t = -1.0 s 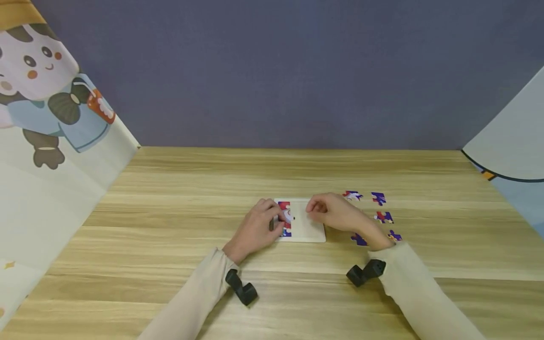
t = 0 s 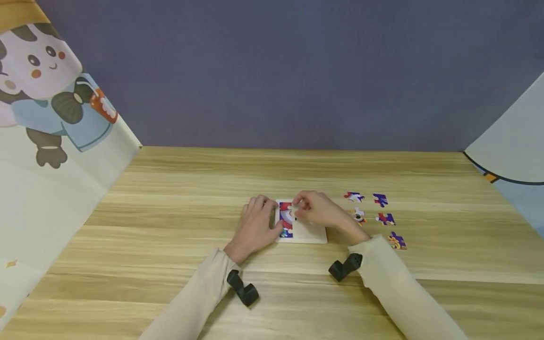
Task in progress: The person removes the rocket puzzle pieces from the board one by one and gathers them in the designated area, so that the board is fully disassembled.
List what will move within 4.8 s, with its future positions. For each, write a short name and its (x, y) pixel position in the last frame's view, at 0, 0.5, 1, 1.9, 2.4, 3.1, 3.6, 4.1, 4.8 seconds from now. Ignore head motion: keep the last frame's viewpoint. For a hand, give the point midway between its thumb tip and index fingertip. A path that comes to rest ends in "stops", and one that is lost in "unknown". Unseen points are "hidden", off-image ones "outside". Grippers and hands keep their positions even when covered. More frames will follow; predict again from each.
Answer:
red and purple corner puzzle piece: (286, 206) (286, 206) (286, 206) (286, 206) (286, 206) (286, 205) (285, 204) (286, 206) (298, 201)
right hand: (298, 210) (297, 210) (295, 211) (294, 213) (294, 211) (293, 208) (293, 204) (293, 204) (304, 197)

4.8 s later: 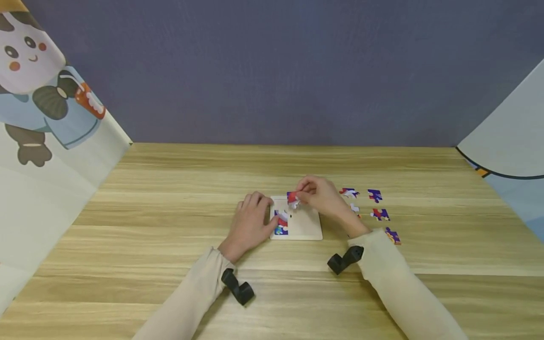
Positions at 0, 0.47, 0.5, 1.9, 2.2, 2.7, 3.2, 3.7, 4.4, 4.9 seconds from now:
red and purple corner puzzle piece: (293, 198) (311, 190) (312, 189) (325, 189) stops
right hand: (299, 194) (317, 186) (319, 185) (336, 186) (339, 183) (341, 181) (323, 188) (305, 198) (292, 212) (287, 219)

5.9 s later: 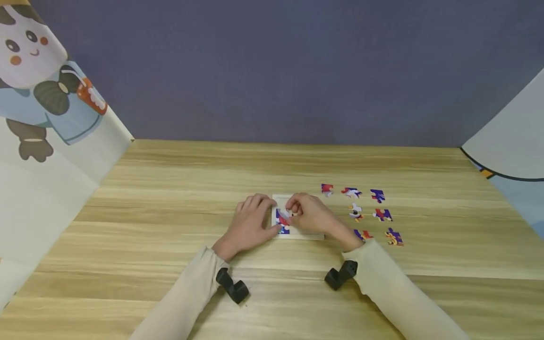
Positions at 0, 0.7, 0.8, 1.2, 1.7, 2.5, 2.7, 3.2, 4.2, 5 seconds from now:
white and purple edge puzzle piece: (284, 213) (283, 213) (283, 213) (284, 213) (284, 213) (286, 214) (288, 214) (297, 214) (321, 205) (330, 209)
right hand: (290, 218) (289, 212) (289, 211) (289, 210) (289, 210) (292, 210) (295, 211) (303, 210) (329, 202) (337, 205)

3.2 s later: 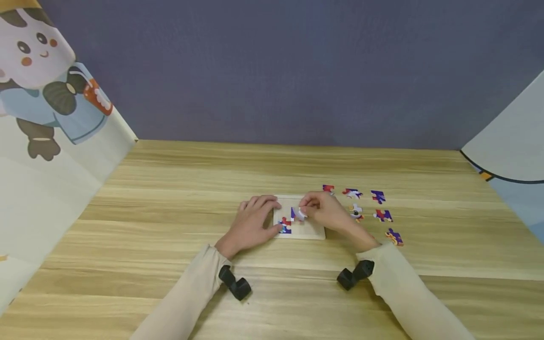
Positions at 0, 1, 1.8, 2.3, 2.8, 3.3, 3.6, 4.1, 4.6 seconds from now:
white and purple edge puzzle piece: (298, 213) (323, 206) (331, 209) (331, 210) stops
right hand: (304, 210) (330, 202) (338, 205) (338, 206) (337, 205) (328, 207) (317, 214) (303, 224) (292, 228)

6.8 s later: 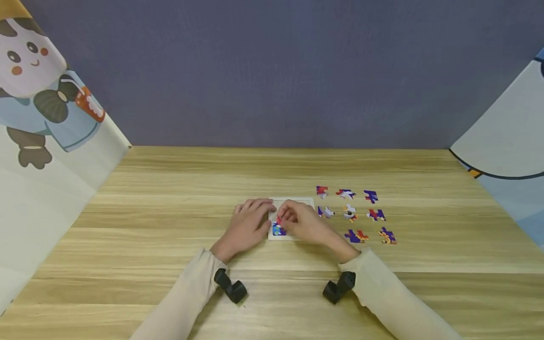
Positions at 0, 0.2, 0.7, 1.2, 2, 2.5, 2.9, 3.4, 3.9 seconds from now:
blue and red corner puzzle piece: (279, 228) (279, 228) (279, 227) (285, 225) (300, 223) (314, 222) (325, 223) (328, 228) hidden
right hand: (282, 223) (282, 223) (283, 222) (288, 219) (303, 215) (318, 214) (327, 215) (330, 219) unknown

